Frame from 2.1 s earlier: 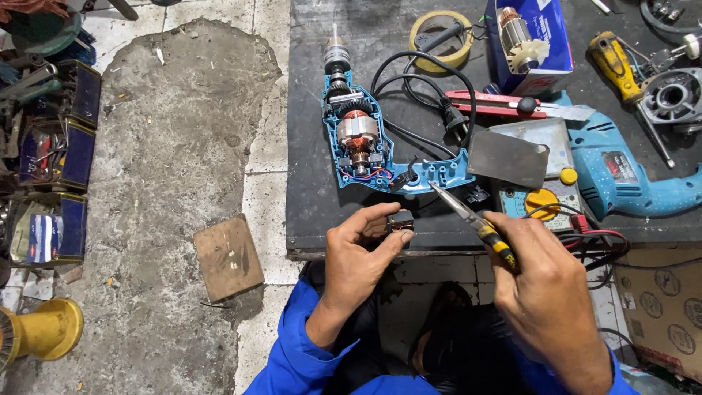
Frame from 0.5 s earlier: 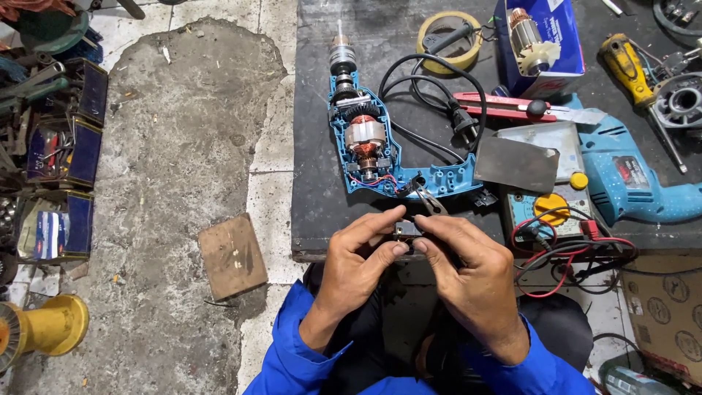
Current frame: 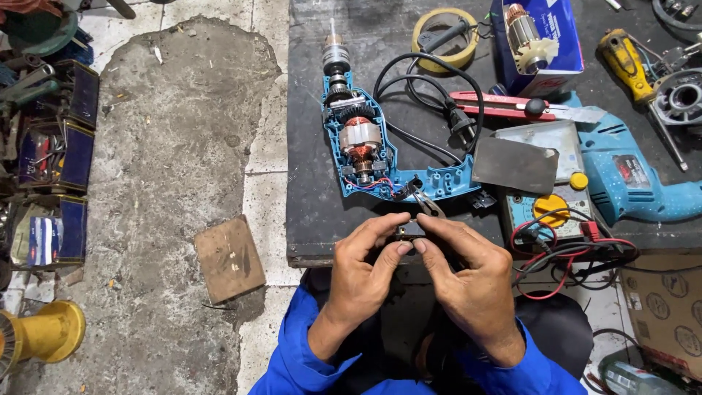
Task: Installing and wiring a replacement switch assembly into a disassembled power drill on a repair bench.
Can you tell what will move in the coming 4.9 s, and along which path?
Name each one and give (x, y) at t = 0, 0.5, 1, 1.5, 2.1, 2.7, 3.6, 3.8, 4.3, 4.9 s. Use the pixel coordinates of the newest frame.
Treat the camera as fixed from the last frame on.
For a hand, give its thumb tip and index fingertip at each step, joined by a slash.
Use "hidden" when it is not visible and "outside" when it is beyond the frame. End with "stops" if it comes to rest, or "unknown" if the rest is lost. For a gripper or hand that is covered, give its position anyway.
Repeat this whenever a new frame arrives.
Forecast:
yellow-handled needle-nose pliers: (434, 211) (434, 211) (434, 211) (445, 232) (499, 235) (480, 267) (474, 262) (472, 261) stops
left hand: (407, 241)/(406, 214) (409, 251)/(411, 225) (415, 250)/(407, 206) (418, 246)/(407, 205) (410, 236)/(402, 206) (418, 237)/(409, 210) stops
right hand: (421, 242)/(422, 217) (427, 249)/(425, 229) (433, 242)/(432, 214) (447, 244)/(456, 213) (509, 254)/(494, 206) (527, 285)/(486, 248) (510, 280)/(480, 241) (511, 280)/(480, 243) (513, 289)/(476, 246) (511, 291)/(478, 248)

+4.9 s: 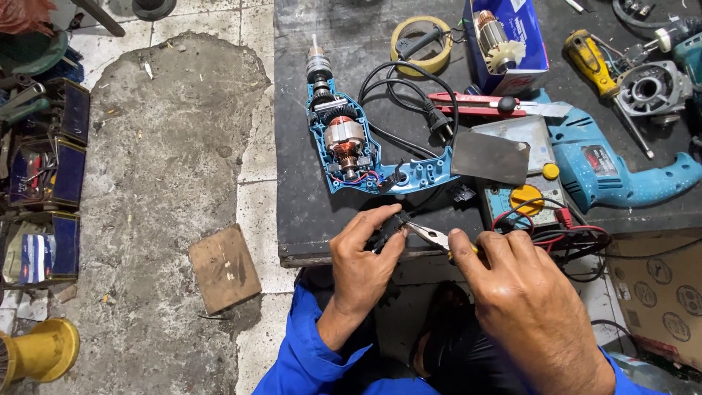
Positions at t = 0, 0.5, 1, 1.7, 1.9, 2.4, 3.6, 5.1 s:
yellow-handled needle-nose pliers: (448, 246) (449, 246) (450, 245) (458, 243) (470, 243) (451, 225) (431, 204) (431, 204)
small black trigger switch assembly: (388, 228) (389, 228) (389, 229) (388, 228) (390, 226) (379, 217) (383, 219) (379, 226)
left hand: (404, 229)/(399, 206) (403, 228)/(398, 207) (403, 229)/(399, 207) (403, 227)/(399, 204) (405, 227)/(399, 204) (380, 223)/(379, 193) (386, 231)/(374, 208) (363, 226)/(375, 207)
right hand: (490, 273)/(457, 233) (483, 272)/(459, 235) (484, 271)/(459, 234) (494, 268)/(467, 226) (521, 274)/(476, 224) (485, 278)/(457, 210) (385, 254)/(398, 209) (388, 238)/(383, 207)

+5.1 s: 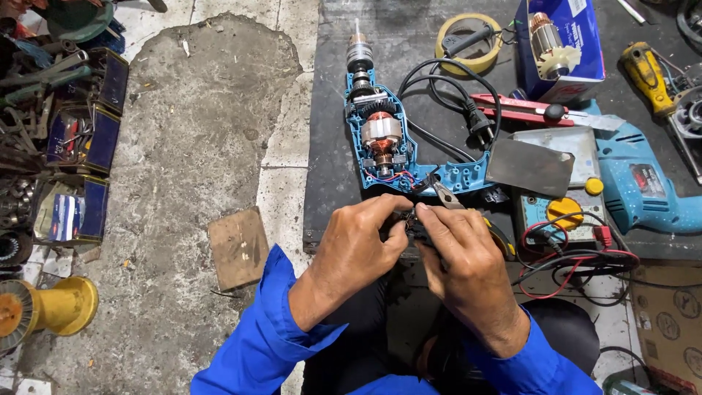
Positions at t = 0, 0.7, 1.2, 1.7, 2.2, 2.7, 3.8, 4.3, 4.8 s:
yellow-handled needle-nose pliers: (458, 207) (458, 207) (458, 207) (458, 207) (458, 207) (458, 207) (470, 220) (493, 259) (507, 250)
left hand: (396, 222)/(411, 205) (396, 224)/(409, 205) (392, 226)/(404, 210) (391, 225)/(401, 214) (391, 224)/(396, 209) (389, 225)/(396, 211) stops
right hand: (419, 237)/(419, 206) (420, 243)/(419, 208) (422, 244)/(415, 211) (418, 239)/(411, 211) (401, 223)/(404, 210) (401, 225)/(401, 213) (479, 236)/(479, 194) (482, 268)/(480, 240) (535, 294)/(514, 215)

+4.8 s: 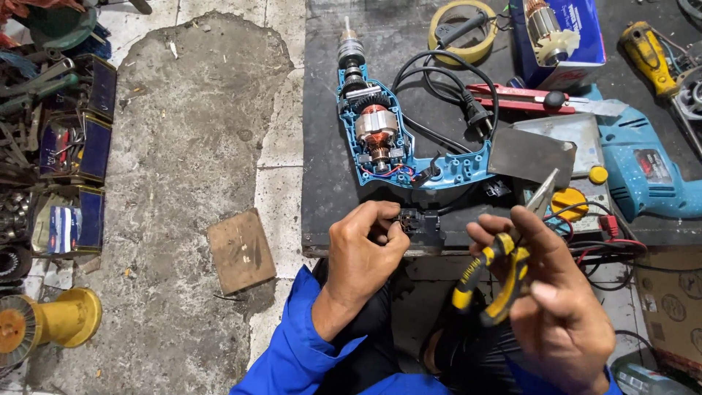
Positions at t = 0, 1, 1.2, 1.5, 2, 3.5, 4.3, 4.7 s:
yellow-handled needle-nose pliers: (510, 244) (558, 260) (532, 235) (502, 232) (477, 244) (451, 236) (450, 235) (445, 235)
small black trigger switch assembly: (419, 226) (417, 221) (418, 221) (418, 220) (410, 219) (403, 216) stops
right hand: (542, 293)/(517, 210) (530, 258)/(527, 237) (492, 229)/(496, 225) (461, 236)/(472, 224) (441, 237)/(441, 226) (420, 235)/(427, 228) stops

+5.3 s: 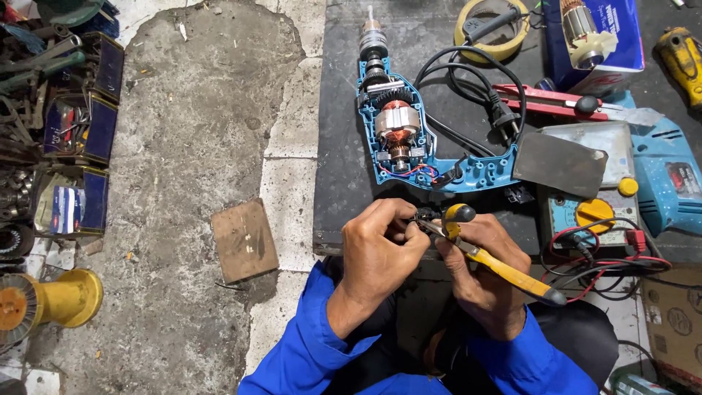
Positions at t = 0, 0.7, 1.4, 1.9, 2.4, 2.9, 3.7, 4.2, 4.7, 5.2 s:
yellow-handled needle-nose pliers: (465, 241) (465, 239) (464, 232) (460, 228) (478, 218) (553, 248) (548, 254) (545, 269) (547, 276) (532, 280)
small black trigger switch assembly: (423, 218) (424, 217) (424, 217) (423, 217) (425, 220) (442, 231) (435, 240) (441, 246) (449, 247) (452, 249)
left hand: (406, 229)/(414, 218) (408, 227)/(414, 216) (409, 225)/(414, 215) (409, 225)/(414, 215) (422, 240)/(417, 211) (437, 244)/(430, 209) (423, 219)/(443, 201) (430, 219)/(457, 205) (462, 254)/(466, 213) (465, 257)/(471, 221)
right hand: (441, 240)/(448, 231) (441, 234)/(445, 232) (441, 230)/(446, 231) (436, 230)/(446, 232) (456, 225)/(465, 223) (523, 250)/(530, 243) (523, 262)/(526, 252) (515, 273)/(515, 253) (520, 280)/(520, 255) (498, 279)/(508, 267)

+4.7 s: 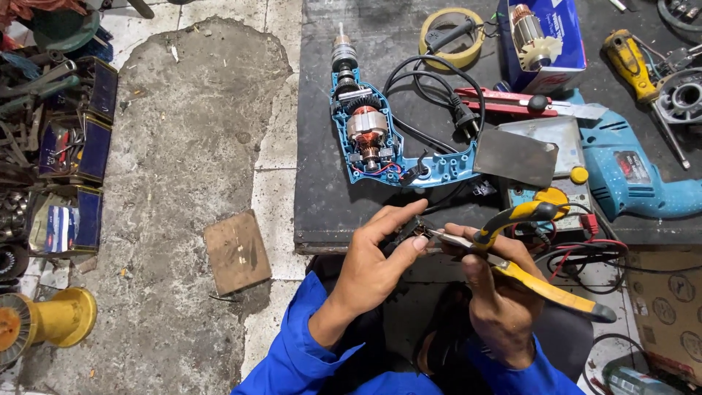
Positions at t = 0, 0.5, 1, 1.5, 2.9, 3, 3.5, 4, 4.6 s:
yellow-handled needle-nose pliers: (494, 251) (483, 257) (479, 258) (478, 265) (470, 276) (470, 276) (465, 289) stops
small black trigger switch assembly: (410, 233) (413, 234) (415, 232) (420, 234) (415, 243) stops
left hand: (421, 237)/(425, 202) (424, 240)/(429, 208) (425, 240)/(426, 207) (424, 243)/(428, 210) (416, 249)/(431, 220) (415, 248)/(431, 221) (409, 247)/(430, 224) stops
right hand: (470, 256)/(471, 234) (454, 258)/(462, 247) (454, 260)/(461, 243) (454, 263)/(456, 245) (445, 273)/(446, 250) (443, 273)/(444, 250) (437, 280)/(438, 256) (442, 279)/(449, 266) (438, 279)/(445, 264)

